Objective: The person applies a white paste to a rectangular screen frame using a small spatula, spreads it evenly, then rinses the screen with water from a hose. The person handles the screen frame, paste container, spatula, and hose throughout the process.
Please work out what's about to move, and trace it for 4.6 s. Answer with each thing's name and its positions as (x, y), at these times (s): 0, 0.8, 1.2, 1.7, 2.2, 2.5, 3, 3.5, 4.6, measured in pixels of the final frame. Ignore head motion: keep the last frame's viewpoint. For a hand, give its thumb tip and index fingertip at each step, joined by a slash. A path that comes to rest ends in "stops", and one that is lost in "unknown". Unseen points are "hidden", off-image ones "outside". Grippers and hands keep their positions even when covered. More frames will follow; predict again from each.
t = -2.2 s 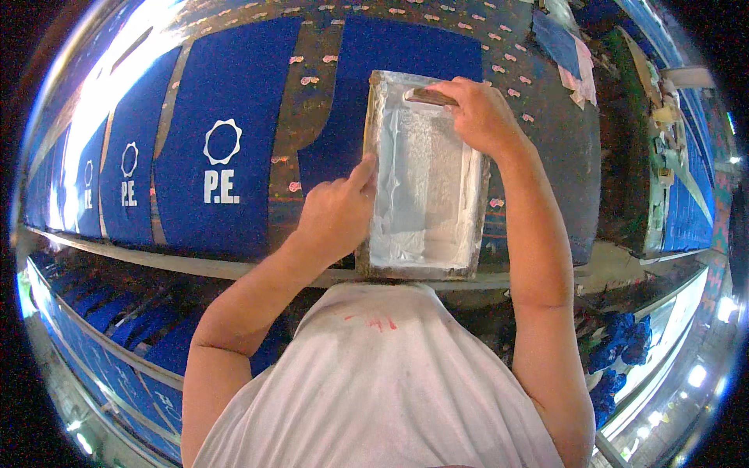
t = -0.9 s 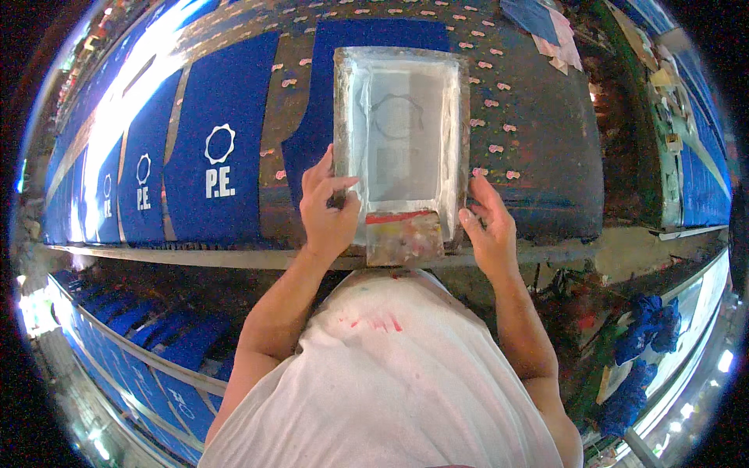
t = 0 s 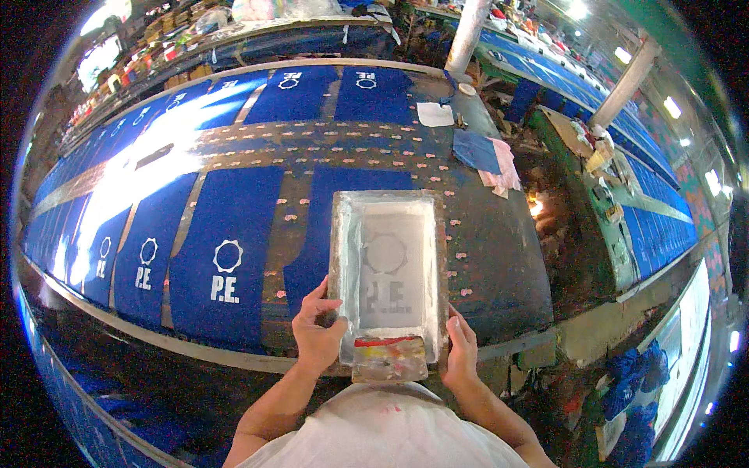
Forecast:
rectangular screen frame with P.E. stencil: (387, 281) (511, 267) (514, 269) (493, 286) (507, 289) (499, 277) (524, 163) (507, 113) (476, 38)
paint-stained squeegee with red stripe: (390, 358) (522, 330) (533, 324) (527, 320) (541, 323) (532, 313) (547, 204) (522, 141) (486, 55)
left hand: (341, 318)/(339, 303) (476, 298)/(478, 294) (486, 302)/(480, 293) (498, 322)/(493, 324) (504, 335)/(504, 332) (501, 321)/(501, 320) (525, 185)/(524, 180) (502, 125)/(498, 117) (475, 42)/(473, 37)
right hand: (450, 315)/(439, 301) (548, 288)/(532, 281) (555, 278)/(539, 274) (530, 267)/(510, 272) (543, 273)/(525, 269) (531, 266)/(515, 262) (547, 179)/(536, 176) (532, 131)/(524, 130) (497, 59)/(496, 58)

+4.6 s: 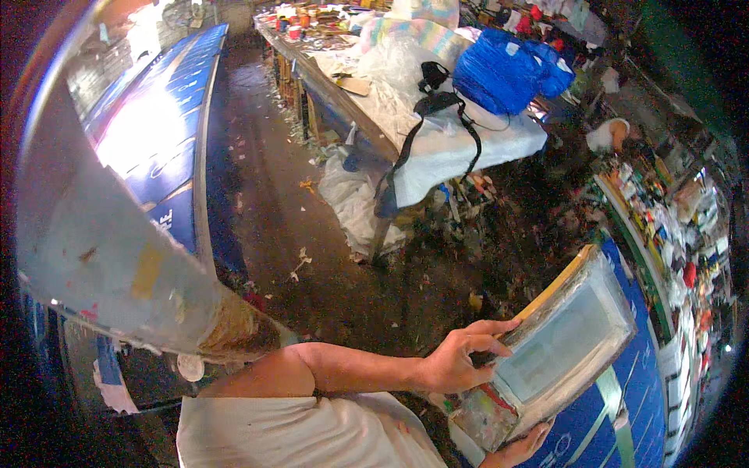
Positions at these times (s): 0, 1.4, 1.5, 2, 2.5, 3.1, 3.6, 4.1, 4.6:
rectangular screen frame with P.E. stencil: (552, 347) (285, 89) (274, 85) (259, 65) (265, 47) (239, 43) (253, 34) (243, 30) (253, 23)
paint-stained squeegee with red stripe: (483, 415) (303, 104) (293, 98) (270, 70) (269, 50) (246, 46) (255, 37) (246, 33) (253, 25)
left hand: (494, 373)/(508, 354) (274, 103)/(269, 95) (264, 103)/(259, 96) (250, 75)/(247, 70) (255, 52)/(254, 49) (233, 51)/(231, 50) (246, 38)/(245, 35) (237, 36)/(236, 35) (246, 27)/(246, 26)
right hand: (532, 428)/(542, 419) (323, 93)/(322, 95) (308, 86)/(306, 89) (283, 61)/(283, 64) (283, 45)/(282, 48) (253, 41)/(252, 43) (264, 34)/(265, 36) (252, 30)/(251, 31) (261, 23)/(262, 24)

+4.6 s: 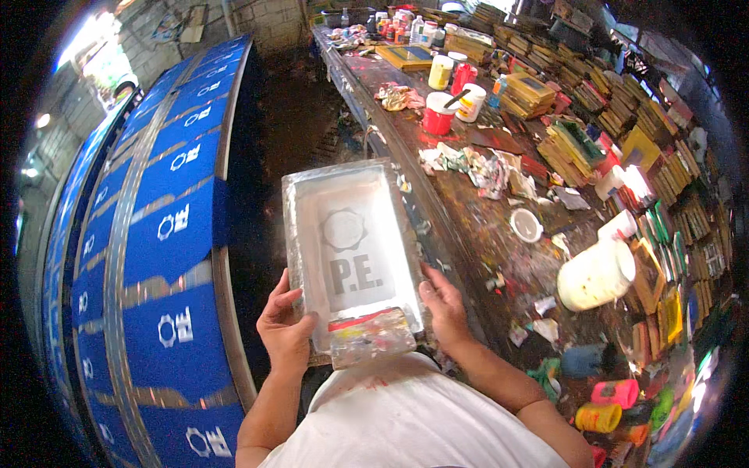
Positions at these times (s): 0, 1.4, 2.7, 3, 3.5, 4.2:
rectangular screen frame with P.E. stencil: (353, 257) (357, 71) (416, 100) stops
paint-stained squeegee with red stripe: (371, 337) (322, 78) (390, 97) stops
red tub of white paste: (439, 113) (439, 113) (439, 113) (442, 116) (449, 108) (402, 65)
long metal spatula: (456, 98) (456, 98) (456, 98) (462, 115) (485, 112) (434, 65)
bunch of crumpled pink and cream rags: (399, 97) (392, 88) (377, 74) stops
left hand: (312, 316)/(301, 292) (321, 64)/(327, 54) (396, 96)/(408, 79) (421, 134)/(435, 111) (449, 125)/(454, 105) (406, 81)/(404, 64)
right hand: (420, 282)/(415, 265) (386, 85)/(396, 81) (398, 126)/(409, 125) (427, 147)/(437, 147) (431, 169)/(442, 172) (386, 102)/(391, 95)

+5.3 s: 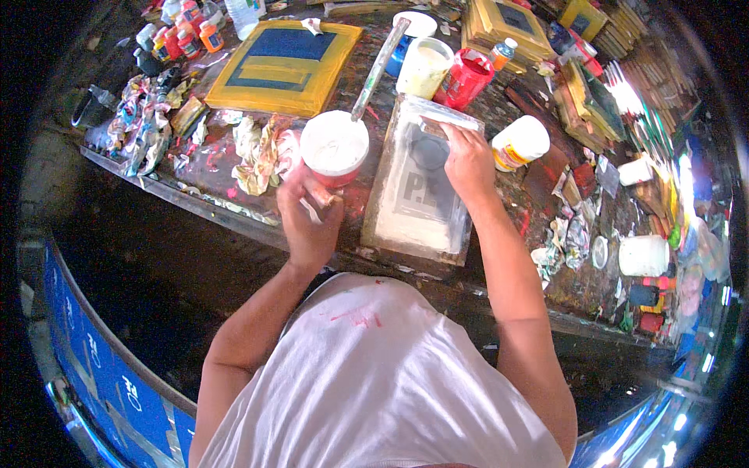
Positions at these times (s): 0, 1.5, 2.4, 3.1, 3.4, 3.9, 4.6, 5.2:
paint-stained squeegee with red stripe: (448, 122) (408, 206) (360, 100) (353, 97) (360, 93) (355, 91) (374, 77) (403, 116)
left hand: (334, 204)/(304, 168) (374, 251)/(371, 196) (288, 109)/(318, 72) (303, 100)/(326, 75) (304, 116)/(330, 98) (299, 116)/(328, 92) (303, 101)/(343, 69) (324, 124)/(378, 92)
right hand: (456, 144)/(444, 123) (407, 205)/(405, 185) (376, 80)/(373, 63) (375, 81)/(386, 65) (382, 81)/(390, 65) (378, 79)/(382, 66) (401, 59)/(400, 51) (431, 96)/(419, 90)

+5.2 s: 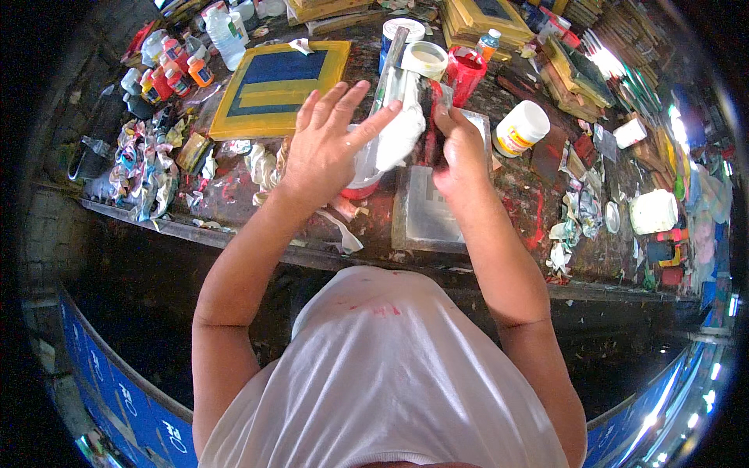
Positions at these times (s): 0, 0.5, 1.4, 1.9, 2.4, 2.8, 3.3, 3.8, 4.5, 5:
paint-stained squeegee with red stripe: (415, 121) (473, 171) (453, 236) stops
white jar with yellow label: (521, 129) (521, 129) (513, 135) (548, 223) (535, 243) (543, 267) (550, 247) (560, 237) (545, 214) (545, 221)
round white jar lid: (531, 121) (531, 121) (525, 119) (558, 212) (554, 229) (560, 265) (561, 242) (567, 231) (487, 176) (249, 188)
left hand: (343, 138)/(392, 101) (359, 157)/(408, 125) (528, 139)/(532, 88) (552, 237)/(575, 172) (562, 241)/(588, 205) (568, 285)/(600, 259) (575, 261)/(601, 221) (574, 249)/(593, 195) (481, 136)/(481, 115) (219, 174)/(227, 170)
right hand: (438, 98)/(425, 93) (486, 163)/(491, 143) (499, 258)/(505, 240) (517, 243)/(559, 197) (513, 252)/(542, 209) (529, 269)/(541, 231) (532, 250)/(545, 212) (534, 237)/(555, 207) (522, 221)/(554, 201) (479, 271)/(483, 251)

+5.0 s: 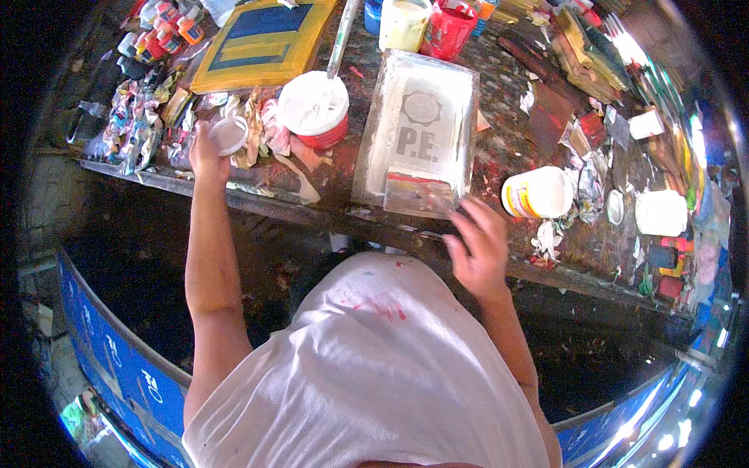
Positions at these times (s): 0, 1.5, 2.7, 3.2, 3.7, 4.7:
paint-stained squeegee with red stripe: (419, 194) (443, 84) (423, 170) (480, 125) (595, 143) (584, 179)
left hand: (198, 122)/(208, 119) (370, 212)/(366, 148) (379, 202)/(361, 135) (414, 170)/(434, 111) (540, 114)/(596, 105) (517, 163)/(552, 180)
right hand: (449, 238)/(454, 215) (464, 87)/(452, 71) (423, 160)/(432, 152) (482, 102)/(481, 108) (617, 145)/(612, 136) (599, 190)/(601, 176)

